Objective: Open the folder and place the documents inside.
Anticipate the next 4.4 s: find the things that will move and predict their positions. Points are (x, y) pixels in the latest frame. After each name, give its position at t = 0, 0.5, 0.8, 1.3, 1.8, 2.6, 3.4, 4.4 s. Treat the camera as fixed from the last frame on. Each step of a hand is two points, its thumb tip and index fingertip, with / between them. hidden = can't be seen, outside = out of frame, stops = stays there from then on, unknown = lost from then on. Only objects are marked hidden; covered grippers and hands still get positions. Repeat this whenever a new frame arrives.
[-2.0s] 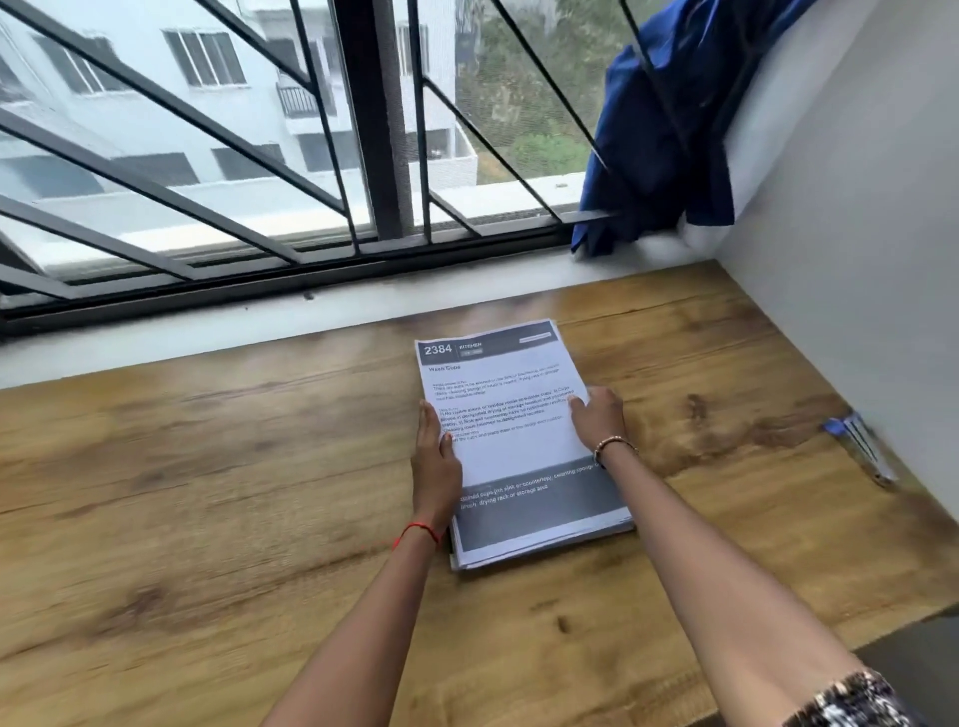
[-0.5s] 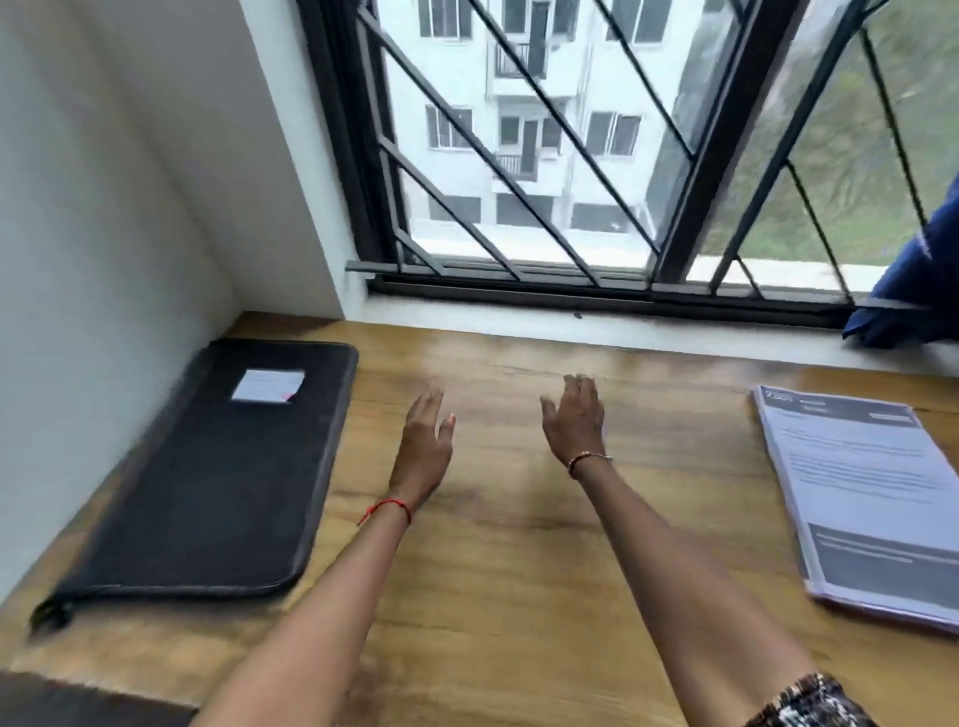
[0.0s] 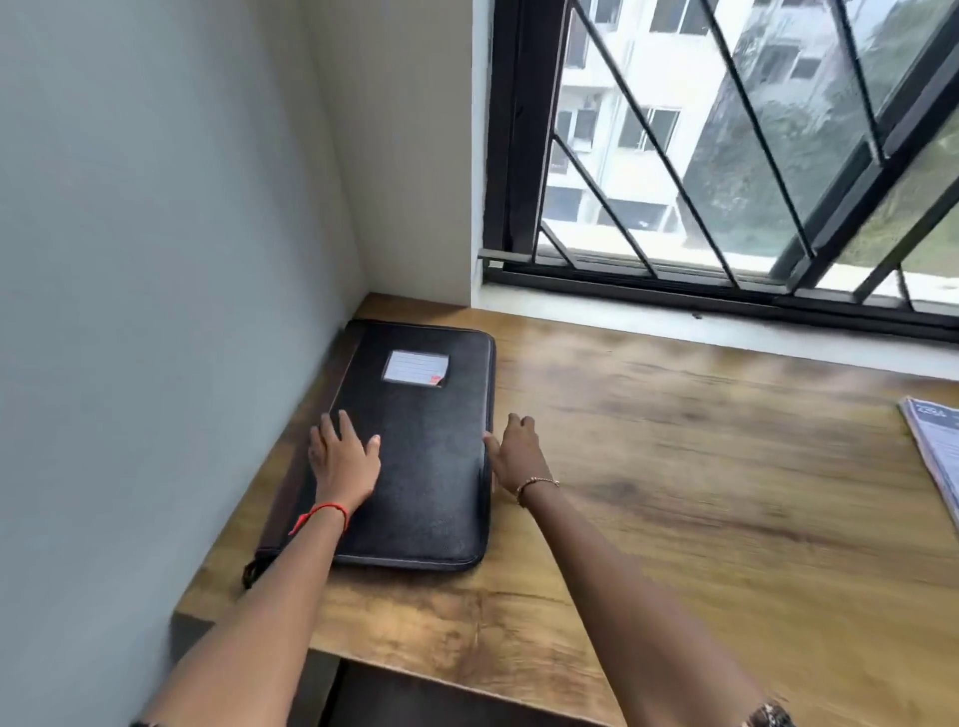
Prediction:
black zippered document folder: (397, 445) (405, 444) (489, 435) (720, 478) (746, 499) (732, 484) stops
left hand: (372, 434)/(337, 409) (354, 444)/(318, 451) (433, 428)/(403, 428) (652, 457)/(613, 444) (671, 486)/(632, 476) (654, 383)/(633, 366) (646, 357)/(629, 352) (654, 359)/(627, 344)
right hand: (485, 432)/(504, 426) (467, 439)/(483, 447) (562, 434)/(586, 450) (815, 481)/(834, 506) (829, 492)/(828, 512) (755, 368)/(750, 376) (638, 355)/(623, 356) (644, 357)/(632, 359)

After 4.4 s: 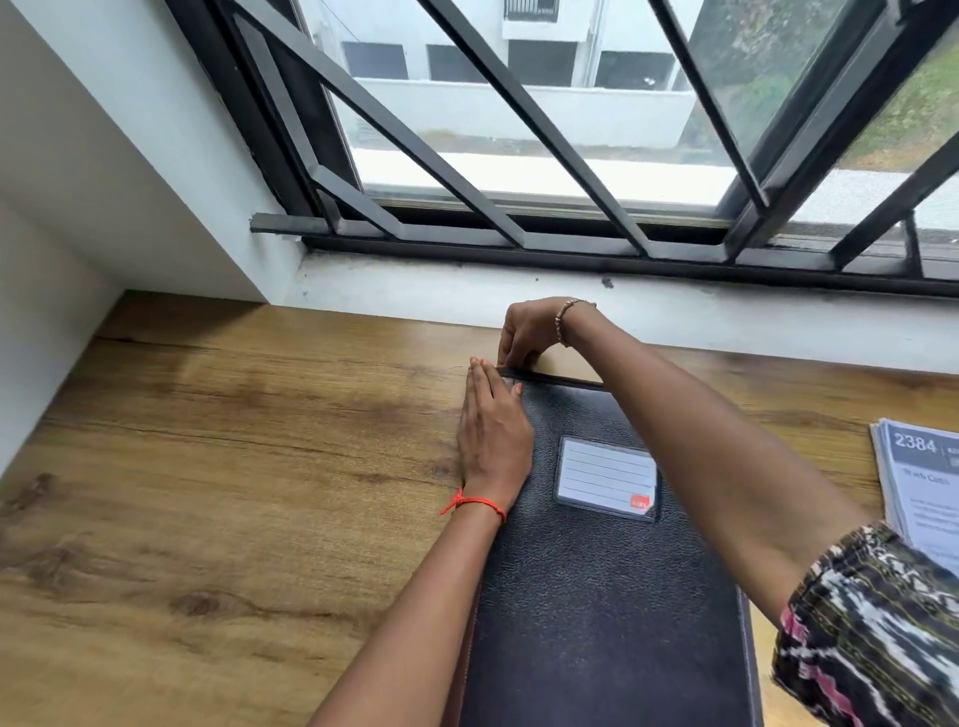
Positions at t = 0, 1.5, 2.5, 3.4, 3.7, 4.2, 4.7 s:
black zippered document folder: (607, 570) (591, 586) (588, 603) (595, 608) (596, 618) (602, 631) (601, 637)
left hand: (511, 386)/(479, 358) (688, 441)/(648, 400) (698, 436)/(664, 377) (756, 661)/(723, 553) (759, 658)/(724, 553) outside/(754, 629) outside
right hand: (514, 366)/(504, 364) (694, 397)/(673, 388) (737, 539)/(731, 525) (737, 634)/(752, 649) (743, 683)/(761, 713) (747, 715)/(732, 714) outside

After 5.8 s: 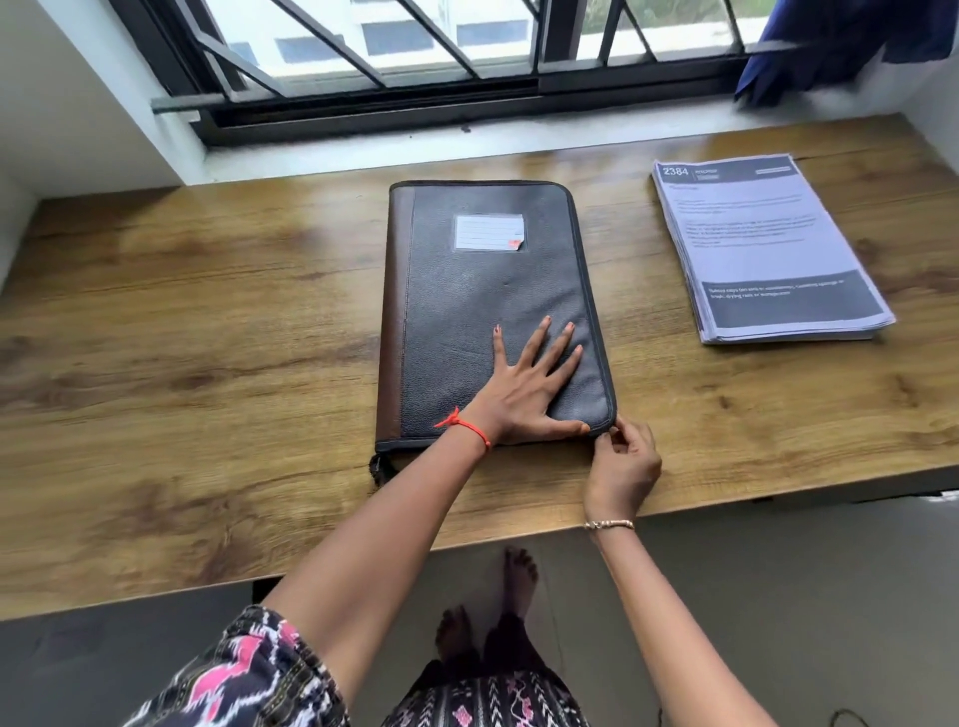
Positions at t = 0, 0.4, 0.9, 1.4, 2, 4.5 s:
left hand: (584, 424)/(578, 342) (596, 413)/(587, 345) (556, 420)/(558, 347) (504, 419)/(514, 365) (495, 418)/(509, 365) unknown
right hand: (604, 436)/(604, 419) (549, 444)/(554, 445) (535, 440)/(532, 444) (457, 454)/(453, 445) (427, 454)/(423, 448) unknown

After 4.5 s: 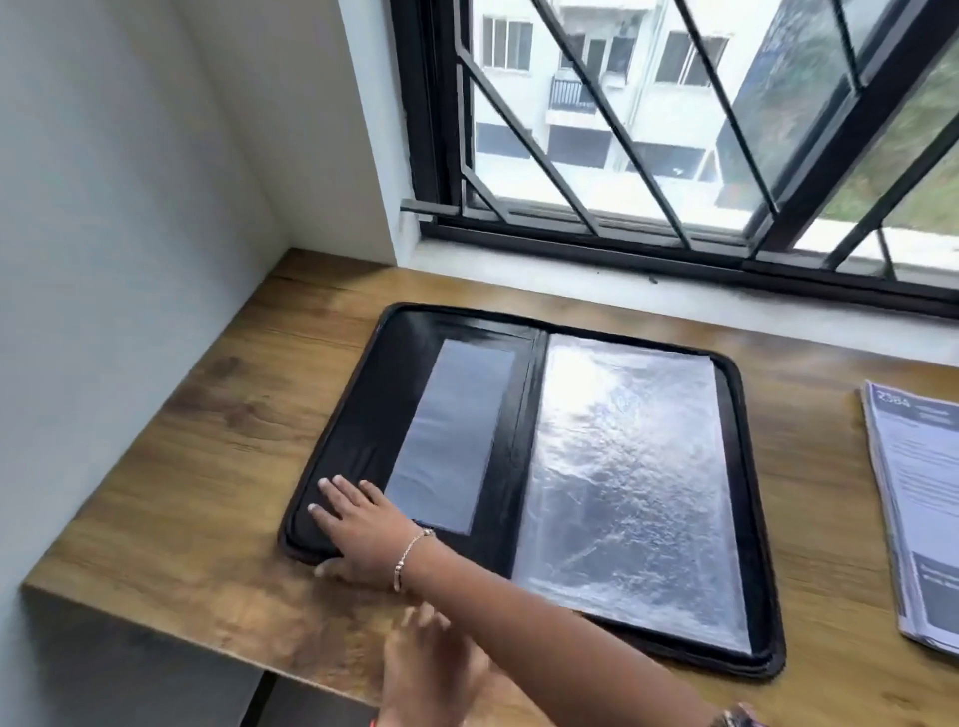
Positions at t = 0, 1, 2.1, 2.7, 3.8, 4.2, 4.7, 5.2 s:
bound document headed 2384 Wash Cups: (926, 510) (926, 510) (926, 510) outside (953, 486) (789, 434) (731, 356) (723, 351)

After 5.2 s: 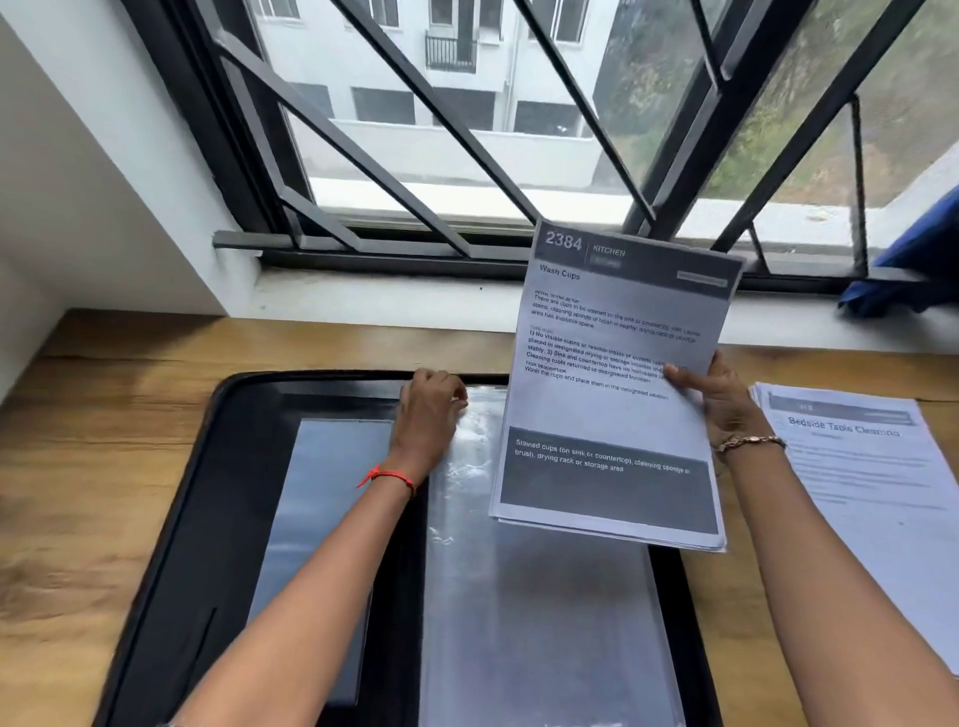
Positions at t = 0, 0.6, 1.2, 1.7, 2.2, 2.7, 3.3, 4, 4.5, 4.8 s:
bound document headed 2384 Wash Cups: (617, 382) (583, 265) (495, 265) (477, 276) (474, 282) (496, 282) (511, 325) (504, 314) (521, 332) (515, 336)
left hand: (458, 403)/(461, 398) (465, 412)/(463, 413) (473, 394)/(469, 399) (510, 405)/(505, 406) (567, 404)/(570, 400) (590, 405)/(592, 399) (594, 414)/(596, 415) (600, 404)/(601, 405) (592, 403)/(580, 386) (553, 450)/(508, 405)
right hand: (659, 378)/(666, 340) (629, 252)/(652, 212) (543, 242)/(543, 199) (521, 254)/(523, 214) (514, 257)/(515, 213) (528, 263)/(529, 240) (585, 369)/(558, 324) (584, 371)/(564, 329) (578, 370)/(582, 369) (587, 360)/(587, 349)

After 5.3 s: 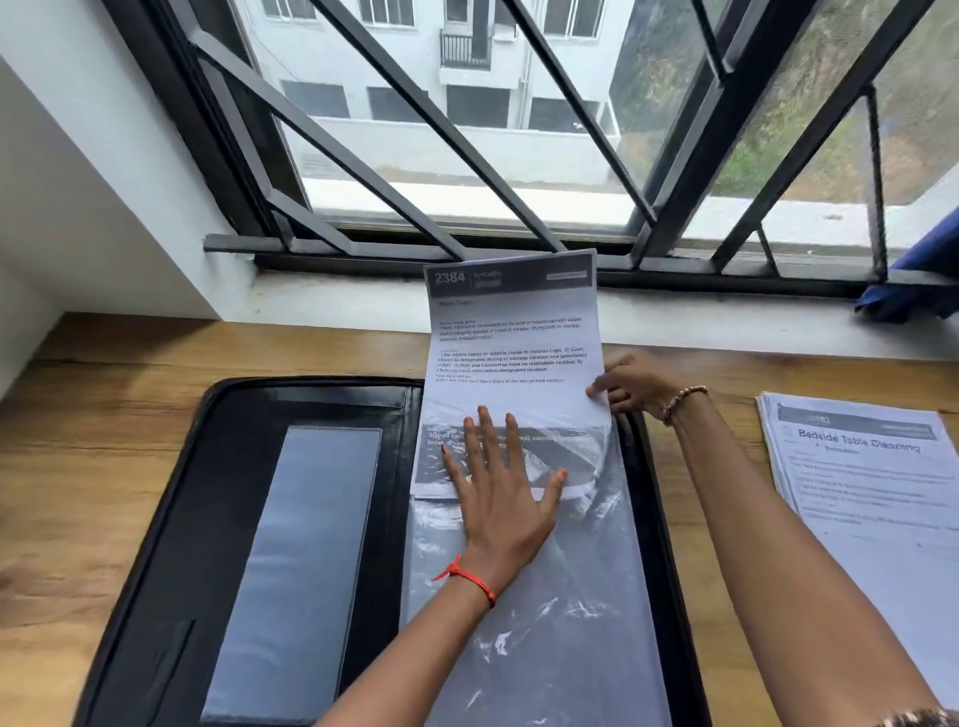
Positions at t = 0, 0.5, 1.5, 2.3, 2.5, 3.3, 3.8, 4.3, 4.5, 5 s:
bound document headed 2384 Wash Cups: (512, 375) (505, 362) (514, 400) (514, 456) (514, 458) (519, 512) (516, 566) (523, 576) stops
left hand: (558, 460)/(507, 413) (639, 485)/(600, 437) (592, 415)/(587, 410) (592, 405)/(586, 406) (586, 412)/(585, 402) (550, 469)/(521, 403) (542, 463)/(514, 418) (540, 463)/(510, 420) (557, 504)/(518, 428) (570, 536)/(535, 469)
right hand: (591, 397)/(605, 383) (570, 353)/(578, 350) (592, 393)/(600, 388) (594, 393)/(613, 373) (568, 350)/(576, 326) (501, 365)/(496, 370) (509, 401)/(493, 403) (536, 397)/(543, 390) (578, 445)/(593, 408) (593, 521)/(630, 545)

